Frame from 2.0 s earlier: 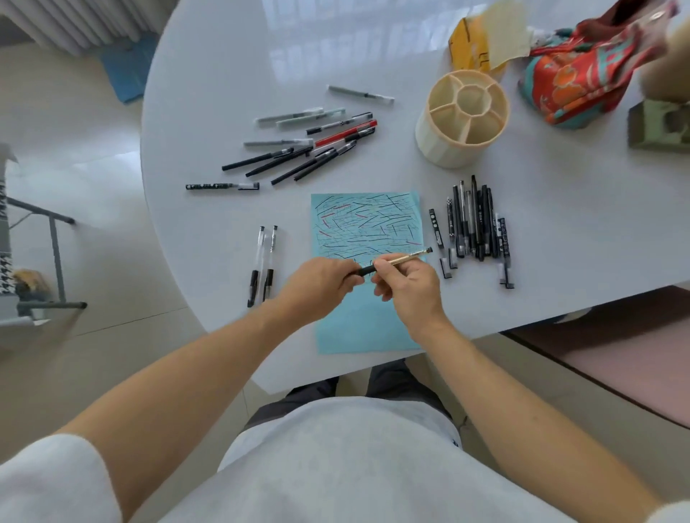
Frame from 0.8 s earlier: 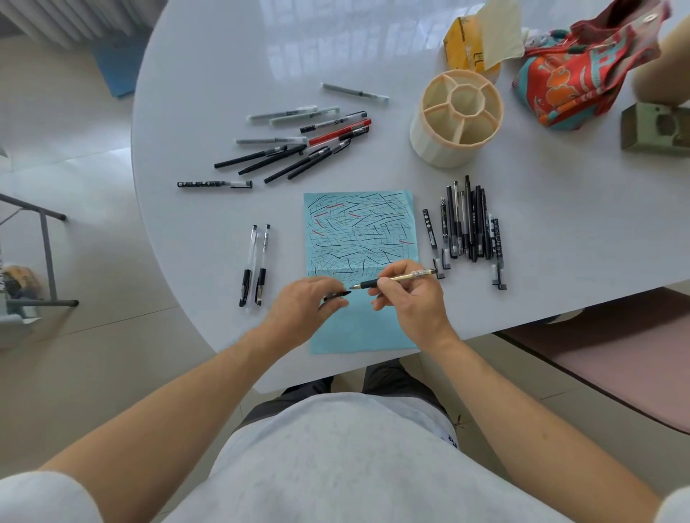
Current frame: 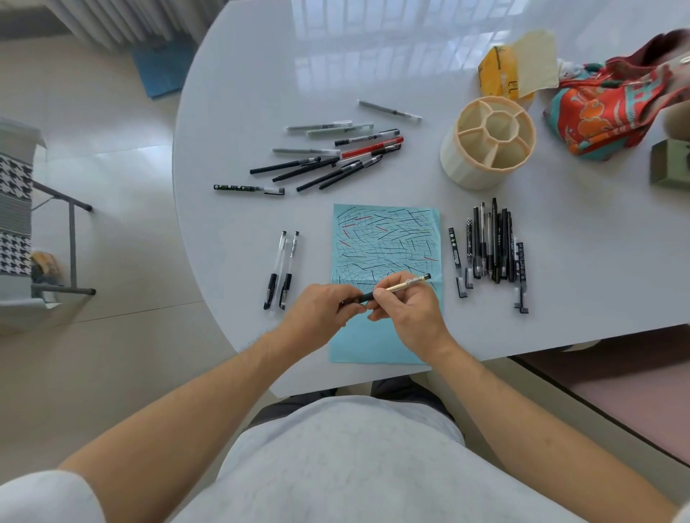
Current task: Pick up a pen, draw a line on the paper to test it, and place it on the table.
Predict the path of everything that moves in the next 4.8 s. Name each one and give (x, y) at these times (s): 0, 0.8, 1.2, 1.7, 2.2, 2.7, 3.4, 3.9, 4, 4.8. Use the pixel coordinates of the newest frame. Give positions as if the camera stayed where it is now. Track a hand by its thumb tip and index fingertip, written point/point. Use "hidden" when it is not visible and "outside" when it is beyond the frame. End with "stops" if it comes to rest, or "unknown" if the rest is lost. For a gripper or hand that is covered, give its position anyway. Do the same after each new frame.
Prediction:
clear pen with yellow refill and black grip: (388, 290) (254, 255) (263, 262) (262, 270) stops
black pen with white pattern: (248, 189) (248, 189) (242, 188) (370, 257) (472, 292) (421, 300) (422, 300) (424, 274) (434, 261) (455, 252)
left hand: (361, 305)/(359, 303) (248, 280)/(248, 287) (257, 290)/(250, 282) (333, 283)/(339, 272) (357, 312)/(352, 312) (361, 320)/(355, 322) (379, 307)/(377, 304) (395, 298)/(391, 303) (399, 292)/(396, 282) (343, 304)/(350, 269)
right hand: (377, 290)/(377, 293) (297, 201)/(300, 209) (271, 188)/(260, 182) (354, 261)/(347, 273) (450, 292)/(444, 295) (408, 299)/(407, 298) (411, 299)/(410, 299) (414, 273)/(410, 281) (429, 259)/(424, 262) (385, 177)/(379, 169)

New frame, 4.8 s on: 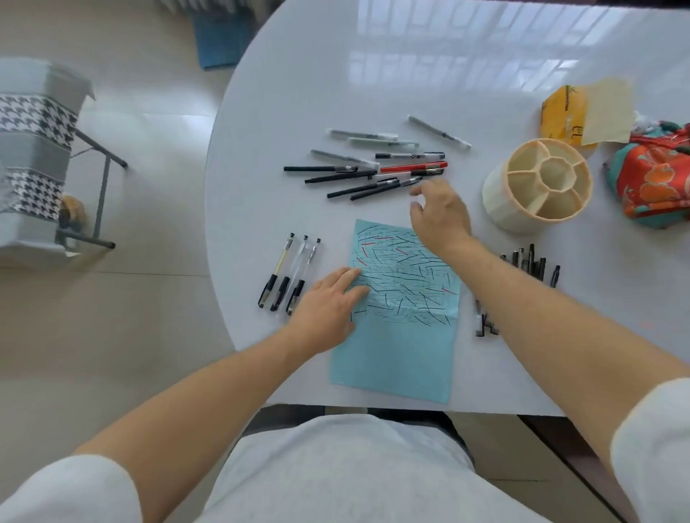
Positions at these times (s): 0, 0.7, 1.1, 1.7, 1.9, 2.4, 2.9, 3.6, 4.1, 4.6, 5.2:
black pen with white pattern: (479, 298) (500, 293) stops
black pen with black cap: (386, 189) (429, 299) (466, 335) (394, 332) (407, 334) (410, 334) (376, 306) (266, 259) (267, 266) stops
black pen with clear cap: (362, 188) (362, 188) (362, 188) (362, 188) (362, 188) (362, 188) (362, 188) (357, 191) (394, 285) (495, 336) (427, 344)
left hand: (349, 323)/(364, 289) (379, 322)/(383, 301) (365, 333)/(356, 338) (346, 342)/(345, 339) (345, 341)/(343, 339) (355, 334)/(354, 327) (338, 319)/(337, 323) (252, 285)/(250, 280) (350, 299)/(360, 289) (355, 311)/(351, 314) (354, 347)/(352, 345)
right hand: (420, 202)/(415, 192) (418, 303)/(414, 304) (451, 329)/(442, 338) (383, 331)/(379, 328) (396, 333)/(393, 329) (402, 333)/(400, 334) (357, 305)/(354, 313) (374, 191)/(361, 183) (377, 284)/(373, 289) (480, 327)/(475, 333) (414, 340)/(410, 334)

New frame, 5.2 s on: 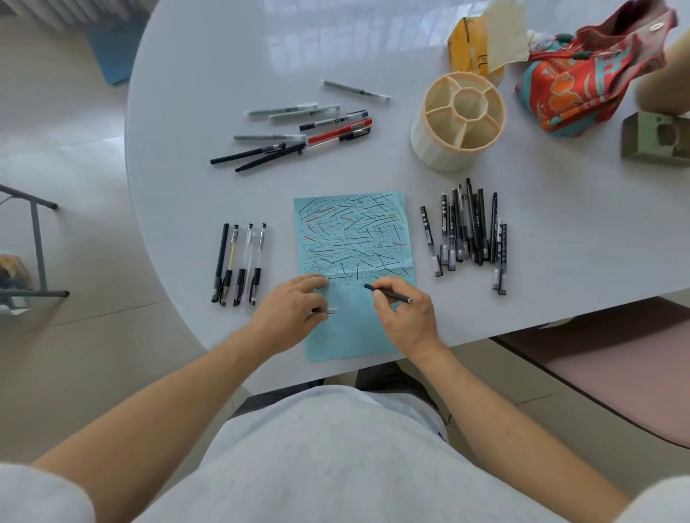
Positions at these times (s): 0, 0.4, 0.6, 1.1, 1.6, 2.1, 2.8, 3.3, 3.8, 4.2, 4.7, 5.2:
black pen with clear cap: (388, 293) (415, 288) (415, 283) (387, 283) (421, 234) (427, 236) stops
clear pen with black grip: (337, 139) (337, 139) (337, 139) (337, 139) (337, 139) (337, 139) (373, 216) (402, 290) (438, 283) (439, 281) (442, 287) (421, 289)
left hand: (325, 317)/(322, 316) (325, 310)/(323, 309) (333, 304)/(331, 302) (348, 298)/(346, 301) (330, 284)/(331, 256) (315, 288)/(322, 261) (329, 268)/(329, 246) (361, 295)/(356, 297) (363, 287)/(351, 289) (364, 307)/(357, 300) (363, 311)/(356, 305) (369, 300)/(361, 296)
right hand: (378, 293)/(373, 290) (404, 287)/(399, 288) (402, 283)/(401, 282) (373, 282)/(371, 287) (419, 236)/(421, 233) (369, 161)/(361, 150) (366, 224)/(369, 225) (385, 286)/(379, 294) (424, 277)/(417, 284) (421, 277)/(415, 276) (428, 285)/(423, 283) (403, 289)/(401, 292)

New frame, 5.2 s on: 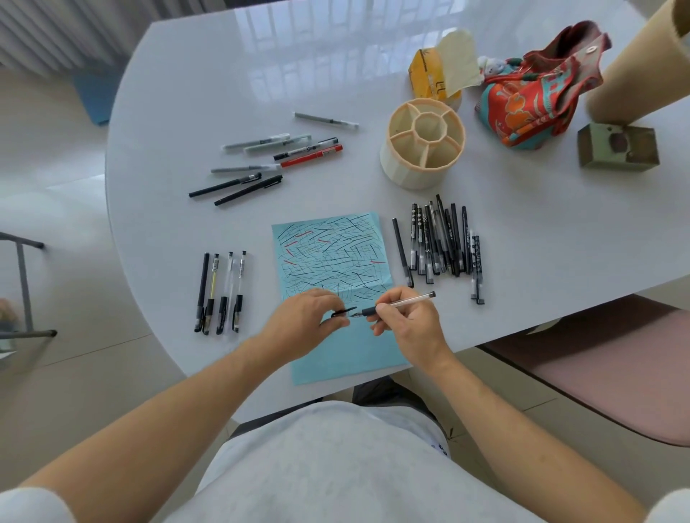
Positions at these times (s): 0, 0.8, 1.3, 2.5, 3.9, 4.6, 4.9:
clear pen with black grip: (395, 305) (271, 269) (178, 273) (184, 279) stops
solid black pen: (248, 191) (248, 191) (246, 190) (417, 285) (376, 303) (386, 249) (389, 250)
left hand: (348, 319)/(340, 315) (246, 302)/(238, 318) (173, 300)/(174, 309) (330, 309)/(322, 316) (332, 315)/(329, 310) (350, 285)/(349, 277) (300, 306)/(303, 287)
right hand: (380, 306)/(378, 309) (259, 278)/(265, 285) (262, 187)/(250, 181) (405, 282)/(398, 292) (374, 301)/(372, 304) (380, 249)/(378, 254) (389, 255)/(392, 247)

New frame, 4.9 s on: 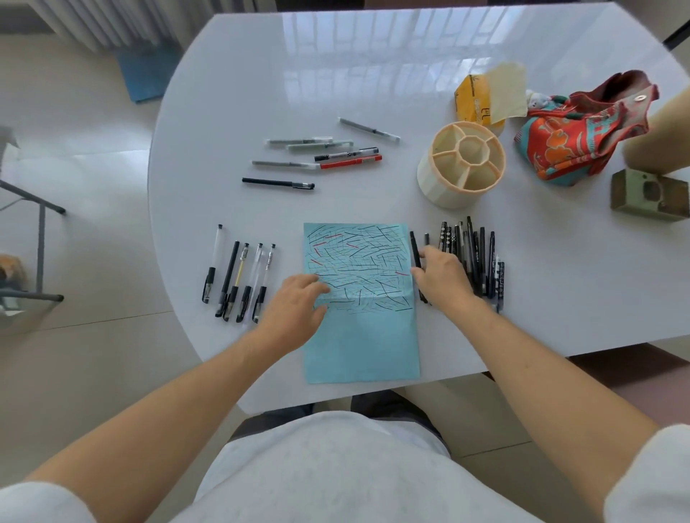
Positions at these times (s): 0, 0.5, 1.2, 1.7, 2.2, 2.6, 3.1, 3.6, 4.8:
black pen with smoky cap: (278, 183) (278, 183) (375, 234) (393, 312) (392, 287) (369, 282) (385, 287) (381, 297) (401, 294)
left hand: (322, 306)/(327, 288) (317, 318)/(325, 297) (316, 293)/(322, 281) (356, 319)/(351, 322) (319, 321)/(315, 317) (324, 329)/(320, 325) (320, 312)/(318, 306) (331, 308)/(327, 308) (369, 304)/(357, 313)
right hand: (415, 269)/(418, 261) (332, 203)/(325, 195) (361, 240)/(359, 243) (386, 311)/(380, 315) (383, 287)/(377, 284) (360, 282)/(353, 284) (375, 285)/(371, 288) (377, 294)/(371, 296) (394, 291)/(386, 297)

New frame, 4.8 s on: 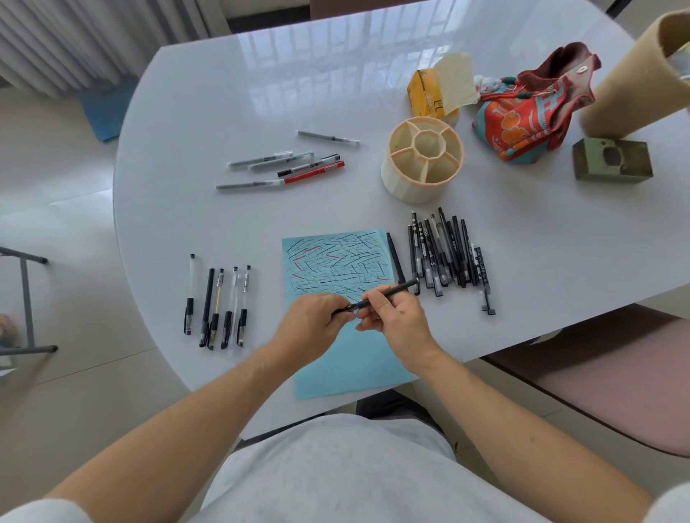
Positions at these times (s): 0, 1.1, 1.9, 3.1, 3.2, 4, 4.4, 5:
black pen with smoky cap: (377, 297) (382, 266) (382, 266) (382, 266) (382, 266) (382, 266) (382, 266) hidden
red pen: (314, 173) (314, 173) (316, 187) (332, 321) (330, 323) (342, 320) (372, 287) (402, 289)
left hand: (348, 312)/(337, 322) (305, 335)/(307, 297) (301, 329)/(307, 292) (300, 349)/(299, 346) (300, 349)/(299, 346) (315, 334)/(312, 336) (343, 316)/(342, 305) (301, 331)/(304, 297)
right hand: (371, 294)/(364, 302) (331, 186)/(323, 177) (324, 199)/(323, 194) (323, 322)/(315, 320) (322, 324)/(315, 322) (335, 321)/(335, 321) (367, 283)/(364, 286) (379, 244)/(376, 235)

